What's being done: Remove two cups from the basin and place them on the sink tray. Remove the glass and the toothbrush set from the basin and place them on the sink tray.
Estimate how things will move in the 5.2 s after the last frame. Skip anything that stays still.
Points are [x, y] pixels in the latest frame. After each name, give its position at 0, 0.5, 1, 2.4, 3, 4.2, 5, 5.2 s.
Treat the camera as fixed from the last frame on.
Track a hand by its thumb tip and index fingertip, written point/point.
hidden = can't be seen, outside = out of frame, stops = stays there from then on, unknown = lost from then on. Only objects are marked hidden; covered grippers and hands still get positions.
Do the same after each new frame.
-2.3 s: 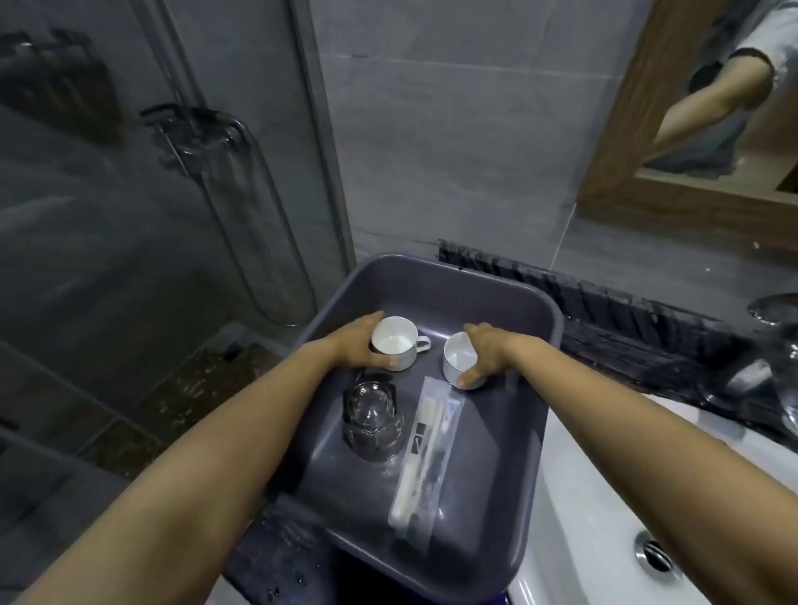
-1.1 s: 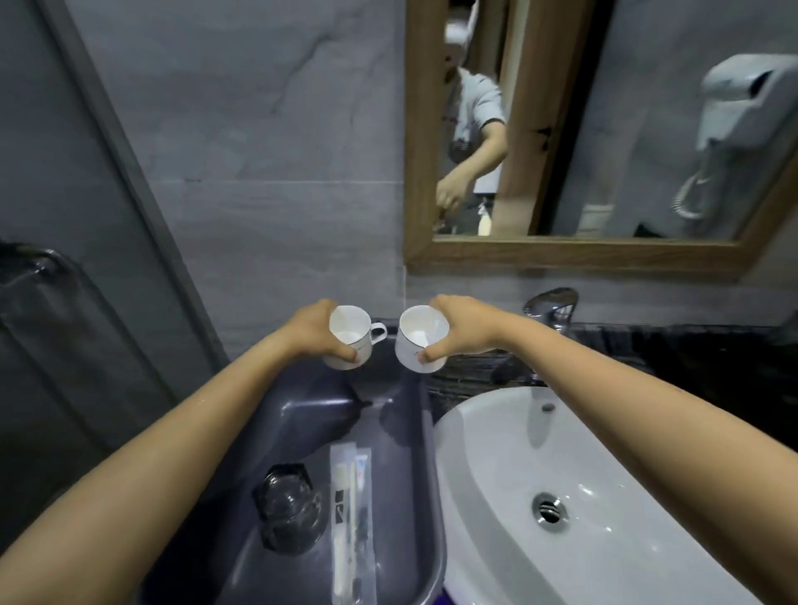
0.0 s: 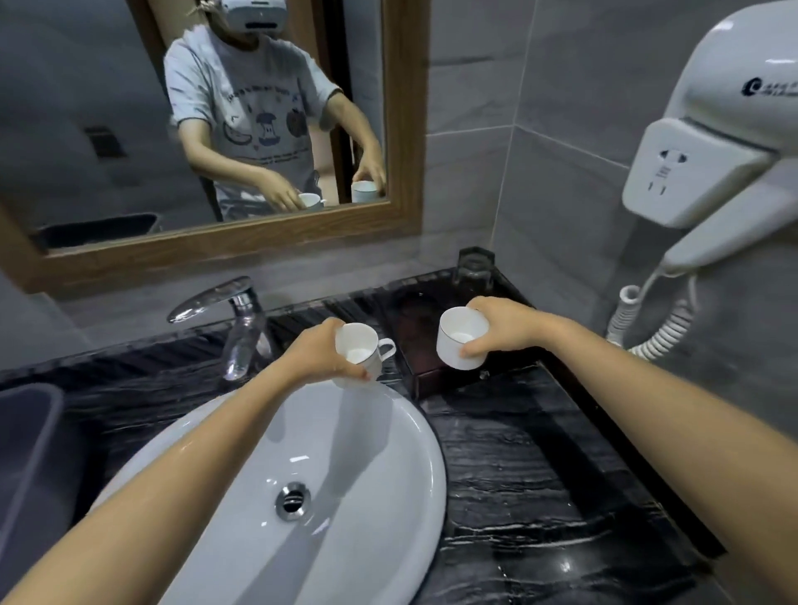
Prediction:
white cup: [358, 351] [420, 337] [452, 319] [449, 315] [451, 317] [437, 320] stops
white cup: [461, 337] [498, 320] [507, 312] [498, 309] [500, 312] hidden hidden hidden
left hand: [370, 373]/[350, 332] [429, 358]/[405, 324] [459, 342]/[434, 309] [461, 336]/[434, 309] [459, 338]/[419, 306] [82, 448]/[80, 454] outside outside
right hand: [460, 354]/[466, 326] [491, 336]/[500, 314] [504, 325]/[508, 299] [490, 320]/[517, 306] [493, 331]/[521, 317] [174, 406]/[188, 401] outside outside

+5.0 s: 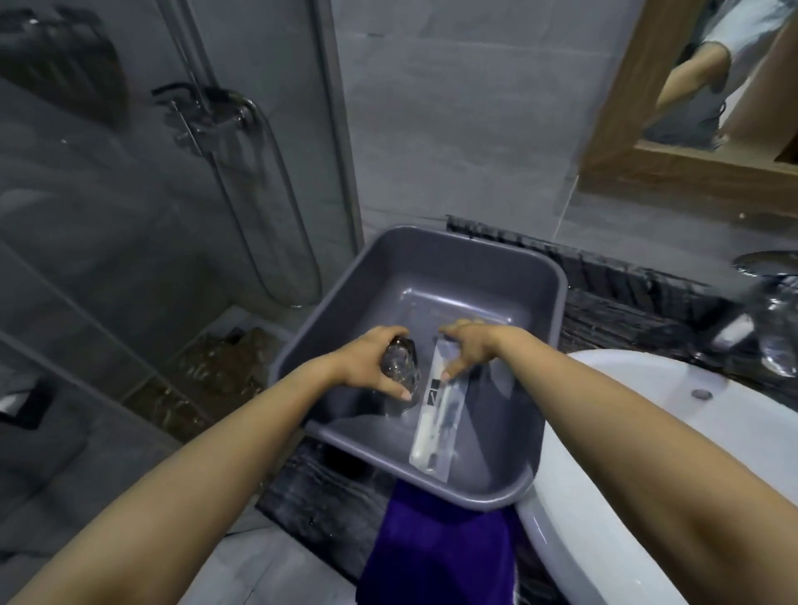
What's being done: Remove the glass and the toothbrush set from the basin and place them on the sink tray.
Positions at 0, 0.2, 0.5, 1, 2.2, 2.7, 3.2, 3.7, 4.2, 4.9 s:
clear faceted glass: [399, 367] [398, 376] [395, 378] [396, 382] [451, 301] [710, 273] outside outside outside outside
wrapped toothbrush packet: [449, 412] [449, 422] [447, 426] [447, 424] [524, 291] [783, 293] outside outside outside outside
wrapped cream-colored toiletry packet: [430, 409] [431, 416] [431, 419] [430, 419] [511, 285] [770, 278] outside outside outside outside
left hand: [407, 398]/[404, 332] [404, 406]/[403, 339] [402, 407]/[403, 346] [399, 415]/[399, 349] [458, 310]/[441, 253] [702, 282]/[690, 197] outside outside outside outside
right hand: [438, 378]/[440, 327] [443, 392]/[440, 338] [440, 396]/[444, 362] [446, 386]/[447, 365] [547, 229]/[563, 228] outside outside outside outside outside

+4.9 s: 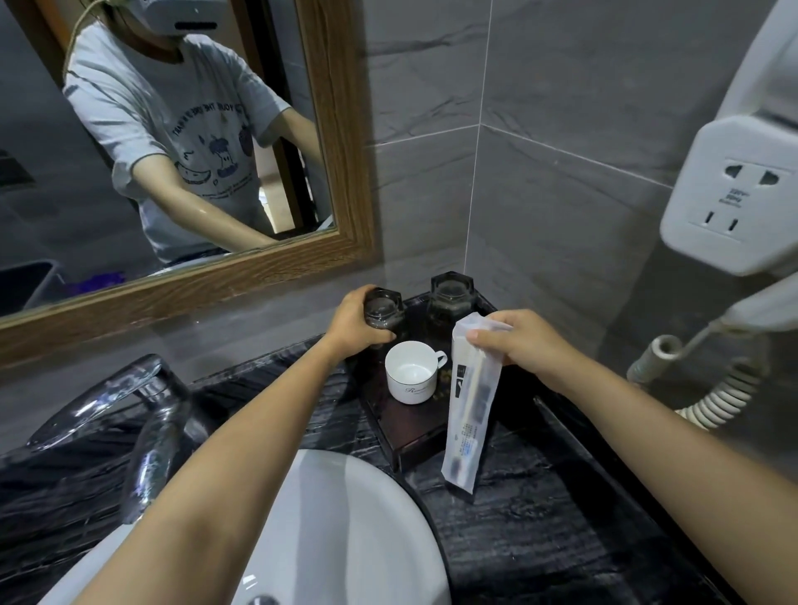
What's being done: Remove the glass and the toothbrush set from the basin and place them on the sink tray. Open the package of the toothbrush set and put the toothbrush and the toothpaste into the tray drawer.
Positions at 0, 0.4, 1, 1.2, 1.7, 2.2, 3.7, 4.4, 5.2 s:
wrapped toothbrush packet: [475, 404] [478, 408] [471, 414] [466, 414] [426, 380] [390, 449] [474, 509] [545, 562] [549, 492]
wrapped cream-colored toiletry packet: [460, 399] [462, 403] [456, 407] [451, 405] [412, 362] [362, 426] [428, 469] [480, 508] [452, 483]
dark wooden tray drawer: [470, 418] [470, 418] [470, 418] [470, 418] [470, 418] [478, 417] [511, 453] [566, 517] [551, 525]
left hand: [395, 337]/[375, 287] [398, 335]/[377, 285] [398, 335]/[368, 279] [378, 301]/[360, 273] [427, 340]/[442, 335] [384, 417]/[389, 406] [449, 464]/[453, 455] [509, 500]/[510, 491] [442, 459]/[460, 452]
right hand: [465, 336]/[472, 343] [469, 339]/[474, 347] [464, 345]/[480, 355] [459, 344]/[465, 351] [419, 288]/[424, 292] [485, 417]/[495, 416] [494, 472]/[494, 459] [533, 509]/[549, 534] [519, 458]/[518, 456]

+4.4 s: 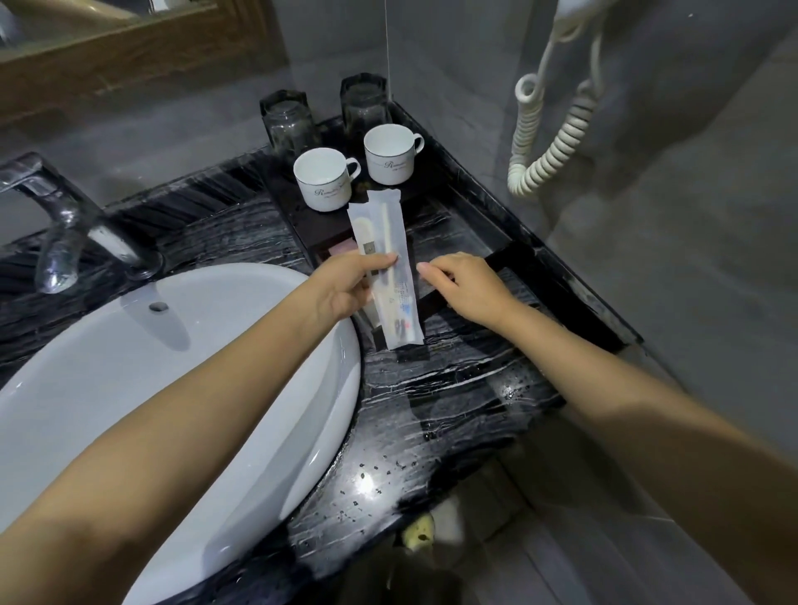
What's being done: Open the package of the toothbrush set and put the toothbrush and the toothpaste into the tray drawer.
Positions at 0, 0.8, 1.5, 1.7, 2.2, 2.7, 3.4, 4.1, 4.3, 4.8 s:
wrapped toothbrush packet: [398, 268] [405, 213] [345, 203] [341, 201] [384, 197] [410, 218] [417, 218] [388, 176] stops
wrapped cream-colored toiletry packet: [373, 268] [348, 246] [345, 231] [332, 216] [333, 219] [317, 225] [329, 226] [390, 197] [408, 234] [385, 243]
left hand: [399, 261]/[398, 253] [342, 235]/[360, 231] [364, 215]/[377, 218] [366, 221]/[371, 216] [352, 218]/[360, 216] [321, 230]/[340, 225] [332, 231]/[347, 225] [332, 205]/[330, 194] [323, 230]/[320, 211] [324, 236]/[325, 211]
right hand: [419, 266]/[436, 290] [411, 229]/[410, 228] [384, 213]/[374, 206] [389, 213]/[372, 206] [403, 217]/[403, 218] [419, 238]/[426, 231] [438, 237]/[442, 234] [412, 226]/[413, 222] [430, 256]/[435, 252] [410, 264]/[415, 264]

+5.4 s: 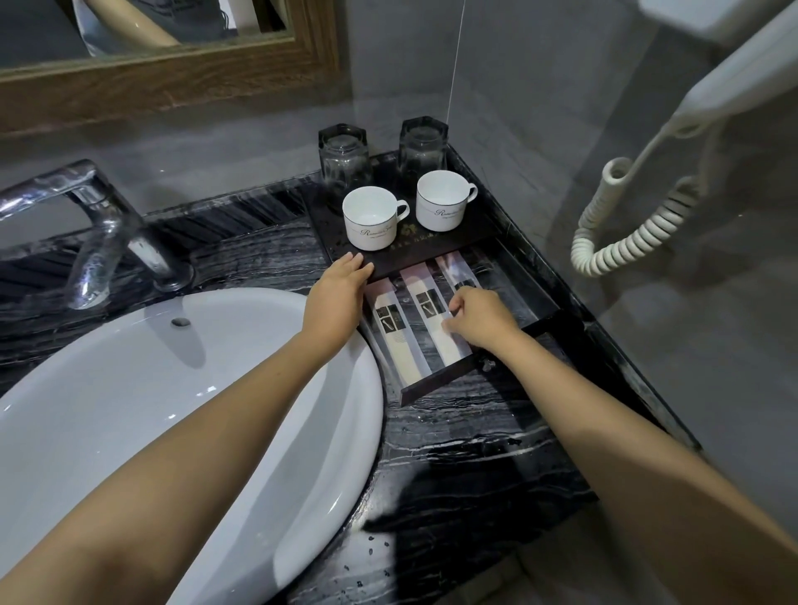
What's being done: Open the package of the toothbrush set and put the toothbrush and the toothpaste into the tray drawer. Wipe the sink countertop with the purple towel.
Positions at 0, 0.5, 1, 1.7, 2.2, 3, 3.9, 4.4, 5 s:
dark wooden tray drawer: [480, 355] [478, 358] [460, 319] [439, 285] [433, 275] [433, 285] stops
left hand: [356, 278]/[366, 260] [354, 278]/[365, 262] [365, 273]/[373, 260] [357, 276]/[370, 256] [365, 280]/[367, 260] [352, 354]/[346, 307] outside outside outside
right hand: [450, 321]/[456, 318] [473, 355]/[472, 350] [457, 309]/[455, 303] [436, 287]/[445, 286] [430, 279]/[436, 281] [392, 340]/[427, 300] outside outside outside

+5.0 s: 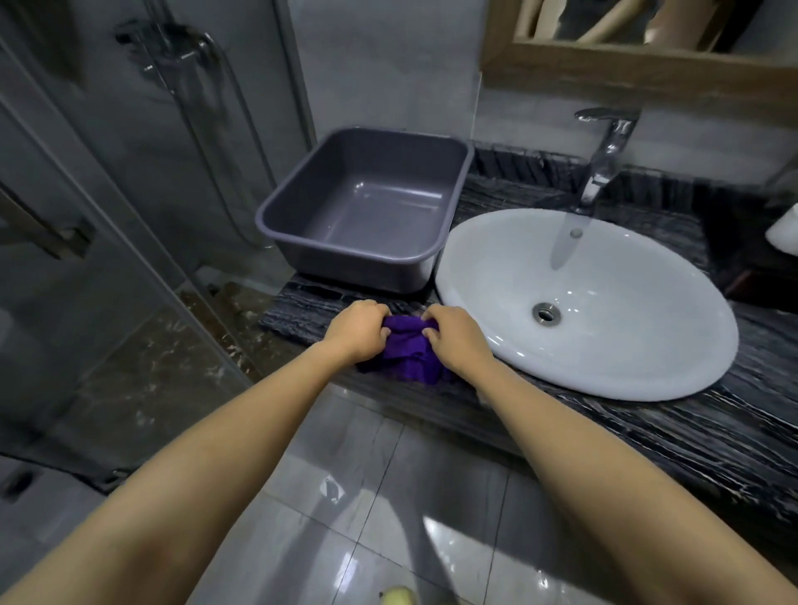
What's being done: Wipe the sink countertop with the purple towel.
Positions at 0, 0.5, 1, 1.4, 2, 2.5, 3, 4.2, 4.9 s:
purple towel: [407, 346] [519, 275] [744, 305] outside outside outside outside [767, 414] [735, 455]
left hand: [387, 328]/[387, 318] [512, 250]/[518, 245] [784, 276]/[768, 285] outside outside outside [772, 376]/[771, 340] [736, 382]/[732, 346] [717, 384]/[711, 348]
right hand: [427, 329]/[423, 320] [565, 264]/[556, 258] outside outside outside outside outside [795, 385]/[789, 355] [745, 433]/[767, 396]

